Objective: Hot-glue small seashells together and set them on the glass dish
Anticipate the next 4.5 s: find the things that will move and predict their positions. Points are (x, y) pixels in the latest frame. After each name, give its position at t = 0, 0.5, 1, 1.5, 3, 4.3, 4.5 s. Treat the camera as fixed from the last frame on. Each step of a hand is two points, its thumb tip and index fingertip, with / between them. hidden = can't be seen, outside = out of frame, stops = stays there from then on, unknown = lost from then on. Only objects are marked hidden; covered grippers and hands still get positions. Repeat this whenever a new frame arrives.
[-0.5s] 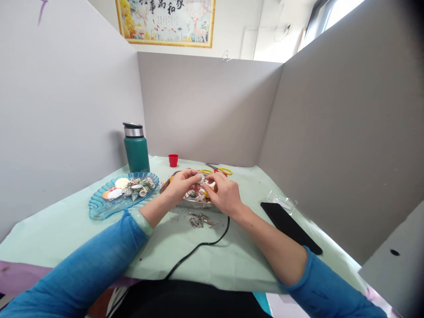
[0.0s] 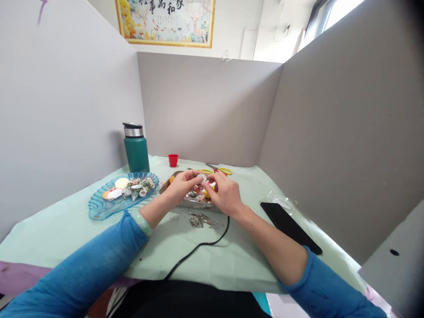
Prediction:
right hand: (205, 184)/(207, 180) (205, 184)/(207, 181) (207, 182)/(208, 180) (210, 179)/(208, 175) (210, 181)/(211, 172) (206, 186)/(202, 177) (206, 186)/(201, 177)

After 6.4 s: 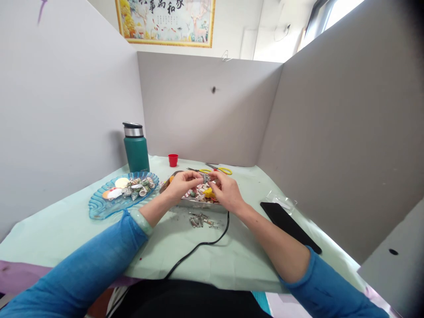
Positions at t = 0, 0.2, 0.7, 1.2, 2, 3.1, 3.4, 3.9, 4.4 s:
left hand: (205, 181)/(201, 182) (205, 180)/(201, 181) (206, 183)/(202, 180) (206, 185)/(204, 179) (206, 185)/(205, 177) (204, 182)/(204, 175) (204, 181)/(205, 172) (205, 184)/(205, 173) (203, 177)/(201, 174)
right hand: (211, 183)/(207, 176) (211, 183)/(208, 178) (208, 183)/(209, 181) (206, 185)/(208, 186) (209, 179)/(208, 191) (207, 180)/(208, 187) (208, 180)/(208, 184) (207, 182)/(206, 180) (209, 180)/(207, 179)

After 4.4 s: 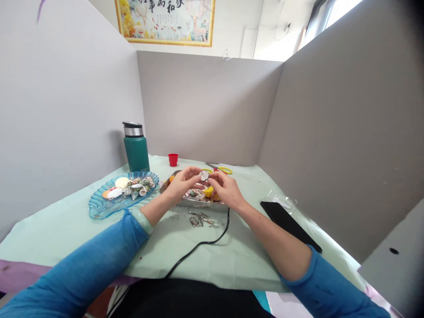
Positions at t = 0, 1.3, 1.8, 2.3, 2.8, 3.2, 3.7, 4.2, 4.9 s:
small round white seashell with metal clip: (204, 176) (206, 176) (201, 243) (200, 253) (205, 177) (139, 160) (131, 172) (123, 183) (123, 183)
left hand: (203, 177)/(202, 173) (205, 180)/(203, 177) (199, 170)/(200, 183) (199, 171)/(202, 183) (203, 175)/(203, 174) (145, 165)/(144, 158) (163, 170)/(158, 166) (197, 185)/(194, 188) (199, 184)/(201, 186)
right hand: (209, 179)/(207, 179) (208, 179)/(204, 181) (210, 255)/(190, 244) (208, 267)/(197, 241) (199, 185)/(201, 175) (237, 184)/(239, 187) (271, 212)/(281, 203) (275, 214)/(287, 210) (287, 208)/(295, 205)

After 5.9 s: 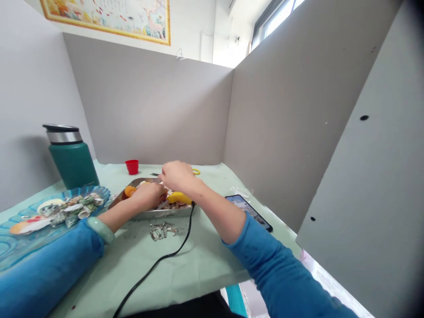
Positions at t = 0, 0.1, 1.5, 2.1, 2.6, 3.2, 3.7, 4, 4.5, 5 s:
yellow hot glue gun: (180, 198) (180, 198) (180, 198) (175, 184) (173, 177) (172, 177) (172, 178) (172, 178) (175, 177) (175, 177)
left hand: (163, 196)/(163, 198) (161, 197)/(161, 199) (159, 189)/(157, 189) (142, 194)/(144, 194) (153, 205)/(152, 207) (163, 206)/(155, 207) (162, 212)/(162, 210) (154, 206)/(153, 204) (156, 194)/(155, 190) (150, 197)/(154, 196)
right hand: (163, 175)/(166, 178) (166, 187)/(169, 191) (170, 187)/(173, 186) (177, 193)/(180, 187) (163, 186)/(169, 186) (164, 190)/(165, 186) (163, 190)/(165, 187) (164, 190)/(166, 187) (166, 189)/(169, 185) (167, 190)/(170, 185)

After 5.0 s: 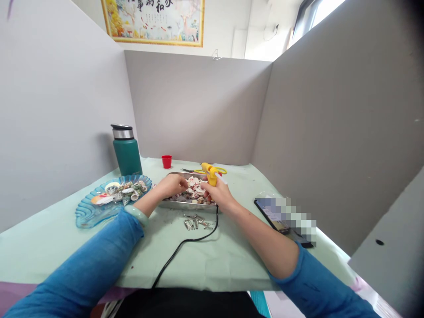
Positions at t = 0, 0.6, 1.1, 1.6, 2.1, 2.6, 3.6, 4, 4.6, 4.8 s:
yellow hot glue gun: (211, 173) (210, 175) (212, 173) (223, 168) (221, 169) (220, 167) (215, 170) stops
left hand: (185, 190)/(187, 189) (184, 193)/(184, 194) (193, 182)/(191, 181) (199, 185)/(200, 186) (203, 189)/(205, 185) (198, 190)/(201, 179) (198, 181)/(198, 178) stops
right hand: (202, 185)/(204, 180) (200, 186)/(202, 182) (202, 184)/(205, 179) (214, 179)/(216, 173) (216, 178)/(216, 175) (208, 176)/(212, 172) (202, 181)/(206, 174) stops

